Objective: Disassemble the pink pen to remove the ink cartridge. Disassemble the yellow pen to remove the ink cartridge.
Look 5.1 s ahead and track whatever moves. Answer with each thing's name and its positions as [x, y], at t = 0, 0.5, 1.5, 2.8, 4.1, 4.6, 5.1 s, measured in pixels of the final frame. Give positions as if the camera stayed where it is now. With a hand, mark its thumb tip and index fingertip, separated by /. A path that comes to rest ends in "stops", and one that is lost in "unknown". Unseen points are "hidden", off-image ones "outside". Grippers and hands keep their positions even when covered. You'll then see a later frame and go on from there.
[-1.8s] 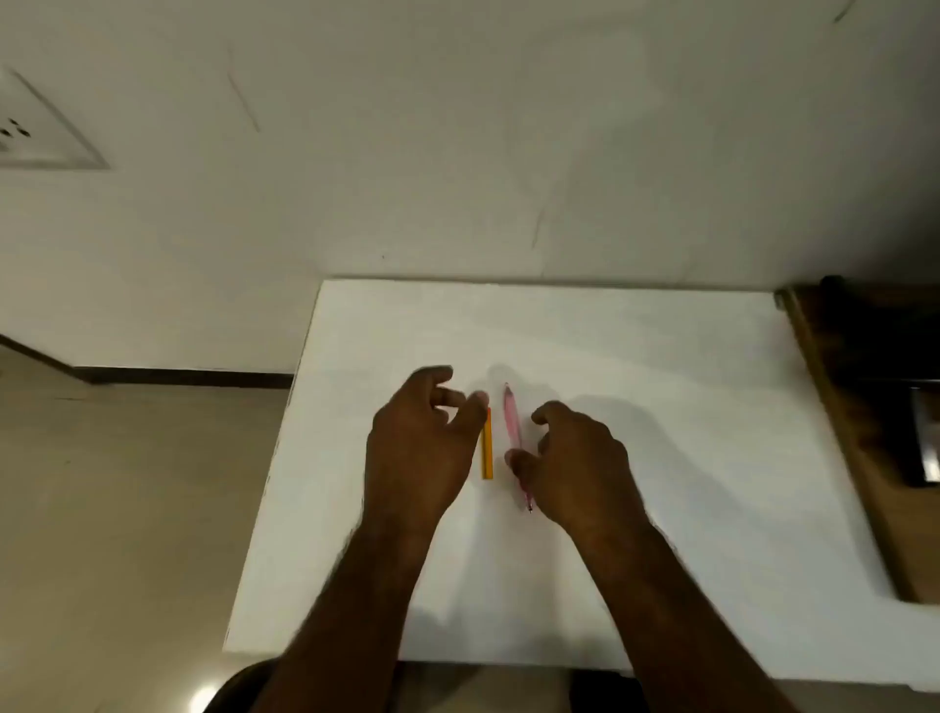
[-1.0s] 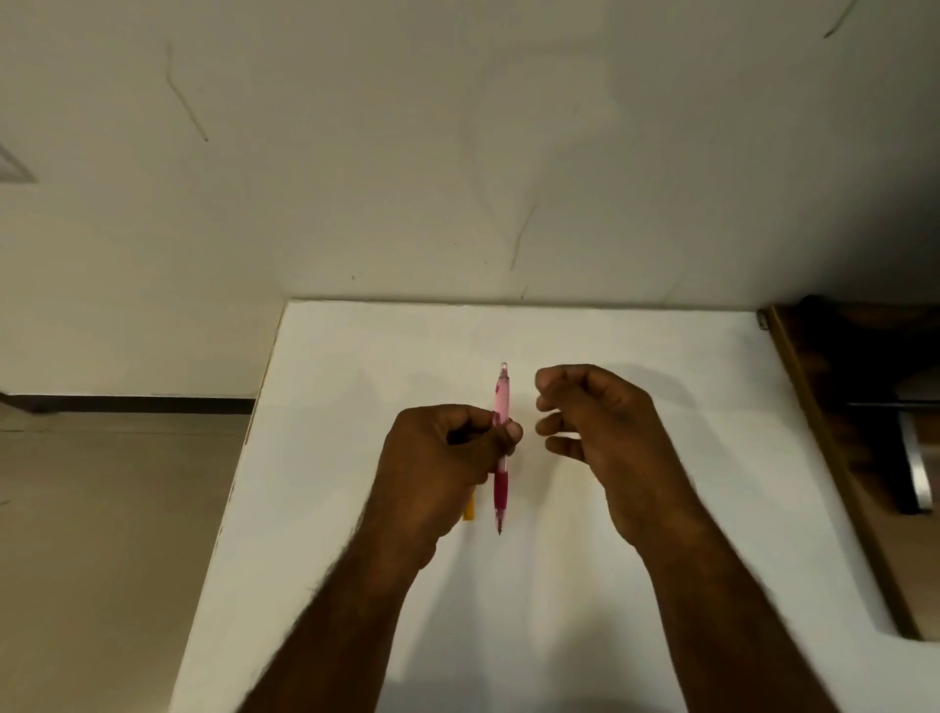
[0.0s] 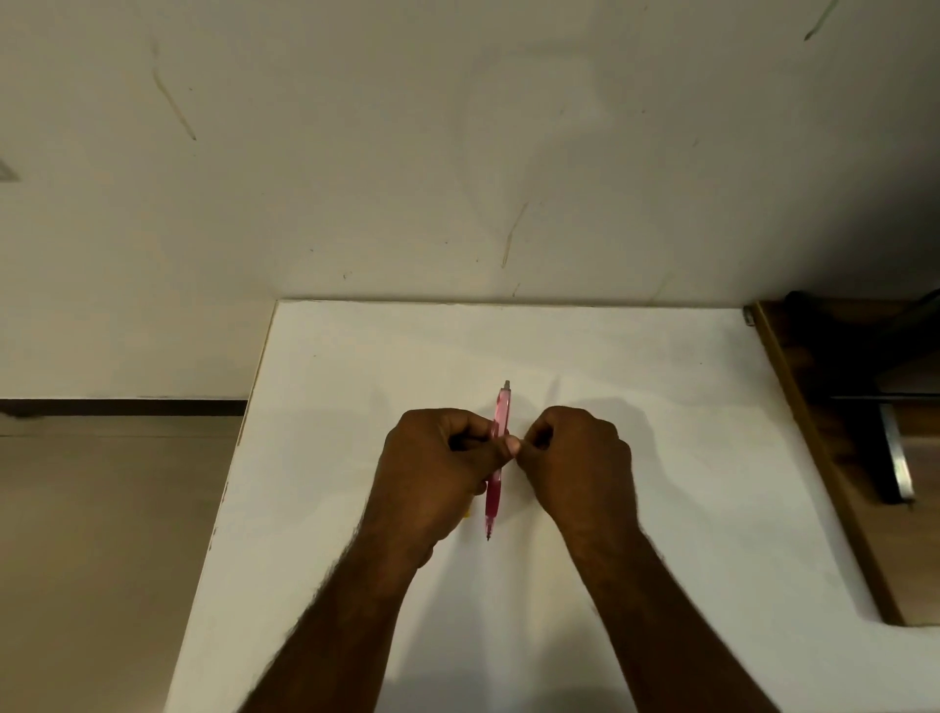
pink mechanical pencil: [496, 459] [504, 474] [490, 472] [504, 484] stops
yellow lead case: [467, 512] [467, 512] [467, 512] [465, 453] [409, 412] [427, 411] [423, 411]
small orange cap: hidden hidden hidden [495, 424] [444, 485] stops
small gray eraser plug: [507, 384] [519, 400] hidden hidden hidden hidden hidden
left hand: [516, 433]/[509, 437] [529, 446]/[517, 459] [503, 444]/[493, 455] [478, 458]/[467, 445] [446, 425]/[454, 395] [448, 415]/[443, 399] [444, 411]/[443, 398]
right hand: [514, 433]/[529, 441] [527, 391]/[519, 404] [496, 460]/[513, 467] [500, 415]/[505, 416] [473, 420]/[465, 408] [478, 407]/[484, 393] [495, 388]/[512, 380]

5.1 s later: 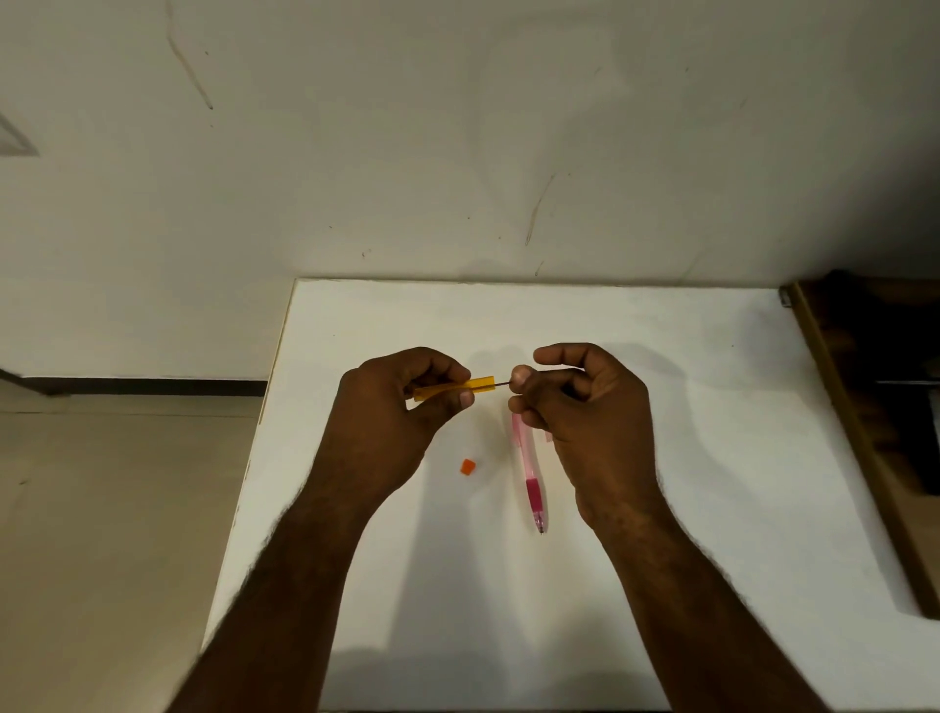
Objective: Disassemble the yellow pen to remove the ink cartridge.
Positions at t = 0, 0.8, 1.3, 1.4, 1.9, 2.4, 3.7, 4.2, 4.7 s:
thin dark pencil lead: [504, 384] [514, 372] [516, 369] [516, 370] [516, 368] [515, 369] [514, 378] stops
right hand: [520, 368]/[538, 360] [526, 361]/[553, 331] [530, 351]/[563, 328] [531, 353]/[564, 325] [534, 351]/[569, 321] [532, 358]/[571, 320] [532, 372]/[536, 364] [525, 374]/[549, 355] [530, 373]/[554, 353]

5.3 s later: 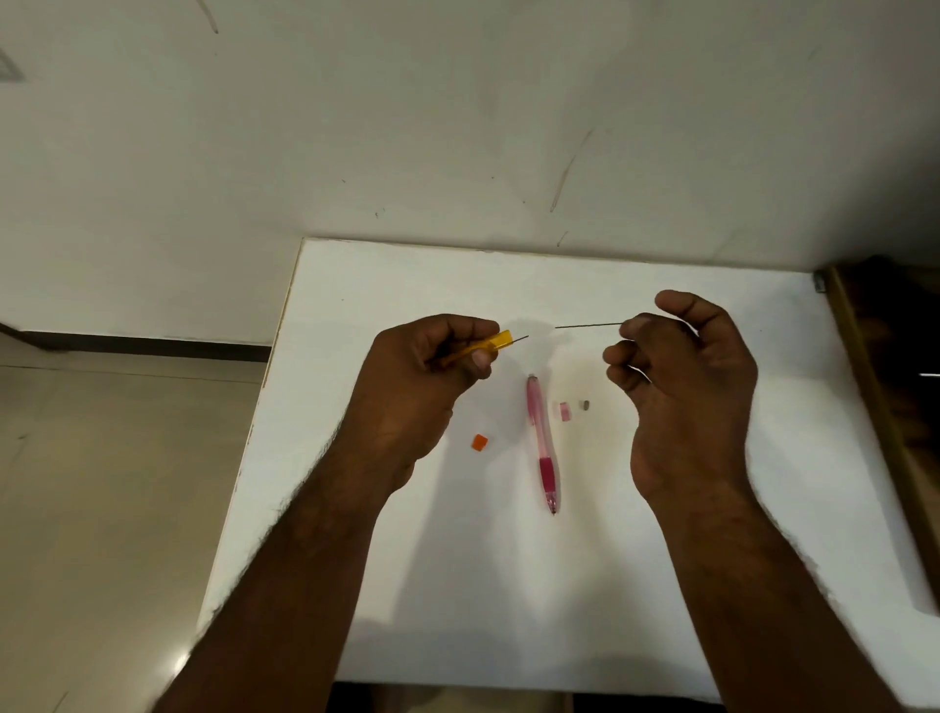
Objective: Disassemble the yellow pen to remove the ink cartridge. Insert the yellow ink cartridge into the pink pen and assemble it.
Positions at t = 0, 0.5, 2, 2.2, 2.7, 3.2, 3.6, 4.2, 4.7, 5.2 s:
pink mechanical pencil: [542, 442] [542, 442] [542, 442] [542, 442] [542, 442] [539, 442] [531, 372] [515, 349] [516, 340] [505, 327]
yellow lead case: [476, 348] [478, 372] [503, 392] stops
thin dark pencil lead: [590, 325] [587, 324] [548, 338] [541, 330] [604, 323] [610, 323] [630, 300] [612, 306] [607, 307] [582, 309]
left hand: [486, 353]/[494, 329] [479, 368]/[492, 356] [522, 350]/[524, 354] [519, 338]/[521, 340] [546, 368]/[511, 390] [556, 433]/[515, 456] [543, 379]/[523, 373] [512, 354]/[514, 340] [509, 345]/[511, 325] [493, 331]/[494, 310]
right hand: [636, 327]/[652, 300] [625, 329]/[641, 308] [590, 332]/[597, 306] [563, 337]/[558, 328] [628, 319]/[619, 320] [633, 316]/[626, 321] [652, 297]/[643, 304] [641, 304]/[636, 307] [630, 308]/[622, 310] [598, 332]/[580, 315]

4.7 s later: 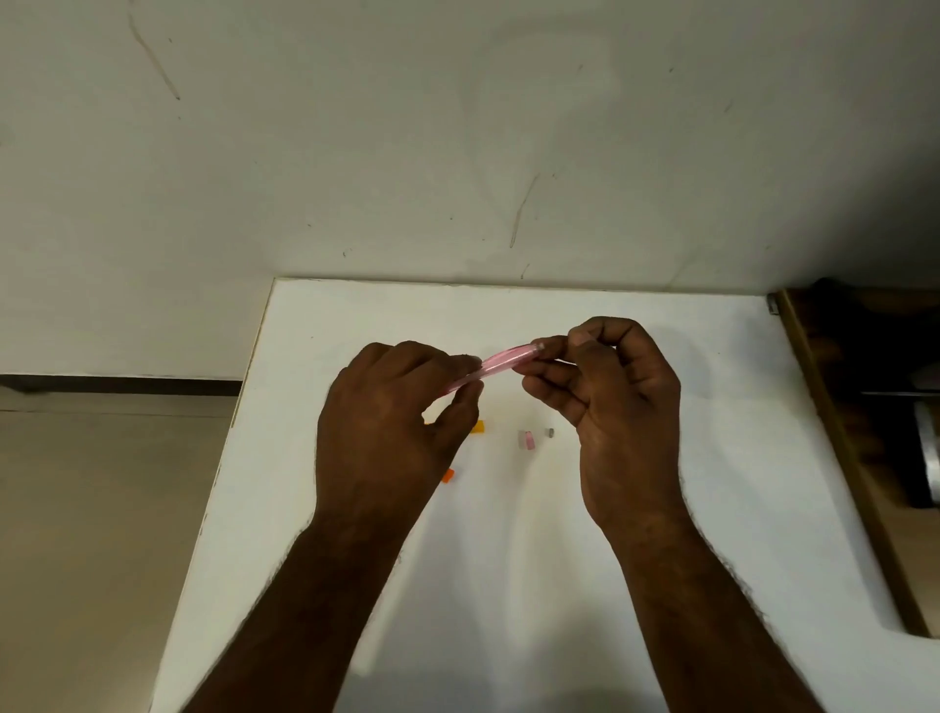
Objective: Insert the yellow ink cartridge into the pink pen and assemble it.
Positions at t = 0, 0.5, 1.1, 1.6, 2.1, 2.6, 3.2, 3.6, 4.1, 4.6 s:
pink mechanical pencil: [473, 375] [459, 363] [449, 366] [450, 375] [457, 381] [463, 386] [462, 387] [455, 388] stops
translucent pink pencil cap: [527, 440] [527, 440] [527, 440] [527, 440] [527, 440] [527, 440] [527, 440] [527, 440] [534, 406] [543, 366]
small gray eraser plug: [549, 432] [549, 432] [549, 432] [549, 432] [543, 398] [537, 360] [537, 365] stops
thin dark pencil lead: [558, 341] [537, 342] [528, 341] hidden hidden hidden hidden hidden hidden hidden
left hand: [466, 380]/[468, 361] [450, 367]/[452, 347] [449, 372]/[448, 354] [450, 378]/[452, 361] [458, 383]/[460, 369] [464, 386]/[466, 371] stops
right hand: [580, 341]/[570, 344] [554, 364]/[535, 348] [563, 388]/[543, 328] [568, 415]/[563, 412] [542, 387]/[538, 383] [548, 368]/[546, 352] [551, 374]/[544, 357] [554, 391]/[543, 367] [533, 419]/[526, 411] [556, 369]/[562, 351]

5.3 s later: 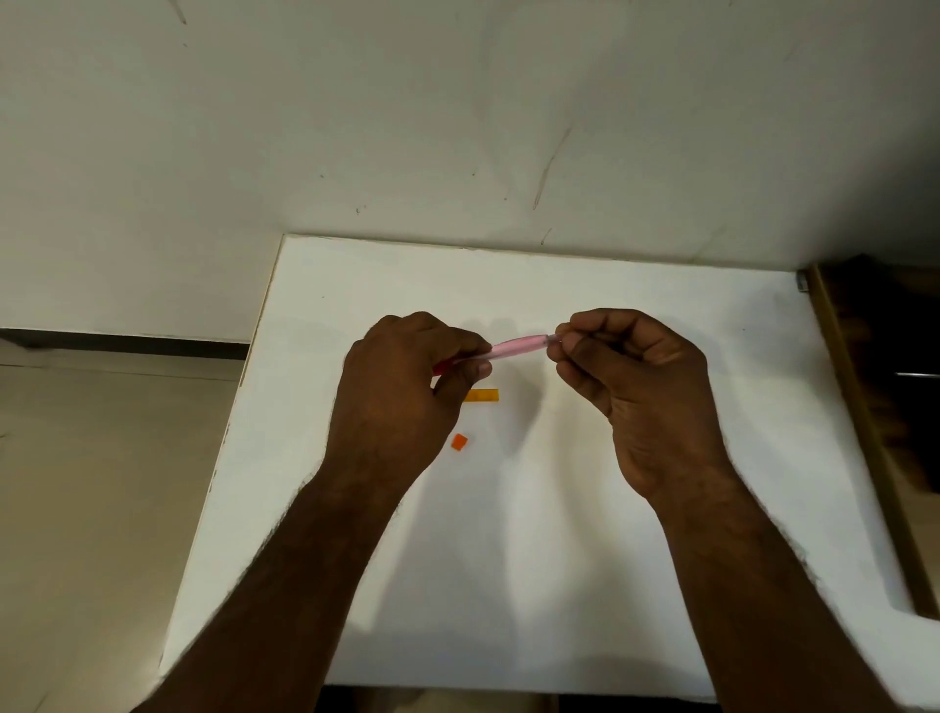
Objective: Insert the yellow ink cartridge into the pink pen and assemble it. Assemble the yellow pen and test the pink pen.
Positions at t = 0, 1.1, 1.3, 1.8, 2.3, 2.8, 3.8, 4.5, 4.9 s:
pink mechanical pencil: [483, 354] [538, 421] [535, 425] [535, 414] [535, 414] [535, 414] [535, 414] [539, 424] [608, 346]
yellow lead case: [473, 395] [473, 395] [473, 395] [473, 395] [468, 398] [501, 361] [488, 376] [461, 406] [470, 440]
small orange cap: [458, 441] [458, 441] [458, 441] [456, 439] [500, 389] [552, 330] [514, 355] [461, 378] hidden
translucent pink pencil cap: [555, 338] [536, 348] [530, 354] [530, 352] [530, 352] hidden hidden [530, 355] [662, 294]
left hand: [479, 354]/[485, 343] [473, 366]/[466, 364] [450, 369]/[448, 367] [440, 361]/[442, 355] [480, 401]/[468, 387] [513, 360]/[502, 349] [500, 376]/[487, 374] [486, 398]/[447, 394] [482, 341]/[456, 356]
right hand: [571, 346]/[576, 326] [532, 403]/[549, 391] [527, 404]/[545, 393] [455, 422]/[458, 426] [532, 373]/[542, 376] [560, 335]/[567, 323] [531, 363]/[528, 348] [532, 403]/[546, 367] [628, 310]/[602, 318]

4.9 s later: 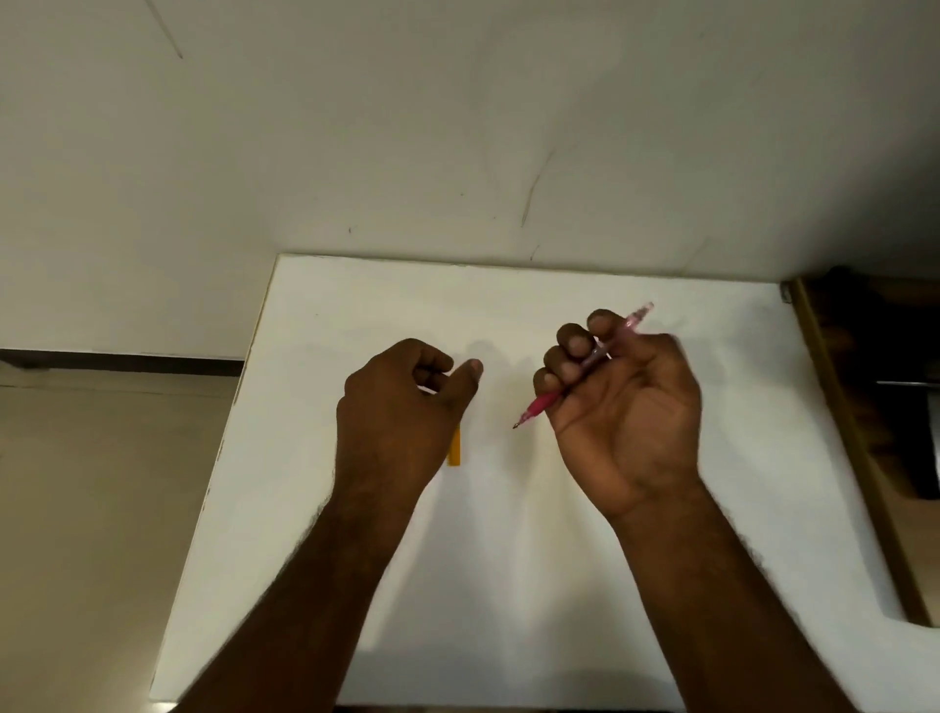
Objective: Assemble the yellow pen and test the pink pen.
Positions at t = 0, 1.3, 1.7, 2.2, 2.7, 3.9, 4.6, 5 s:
pink mechanical pencil: [583, 366] [628, 373] [649, 371] [648, 377] [626, 375] [597, 375] [597, 365] [606, 376]
translucent pink pencil cap: [646, 309] [686, 336] [697, 333] [691, 337] [674, 339] [660, 340] [649, 312] [672, 342]
left hand: [473, 356]/[449, 371] [482, 352]/[454, 327] [491, 361]/[462, 333] [478, 360]/[460, 331] [476, 366]/[465, 342] [470, 369]/[466, 356] stops
right hand: [614, 324]/[589, 333] [680, 325]/[646, 356] [685, 324]/[646, 358] [681, 325]/[641, 347] [669, 329]/[630, 348] [653, 332]/[620, 361] [647, 315]/[601, 321] [670, 327]/[630, 362]

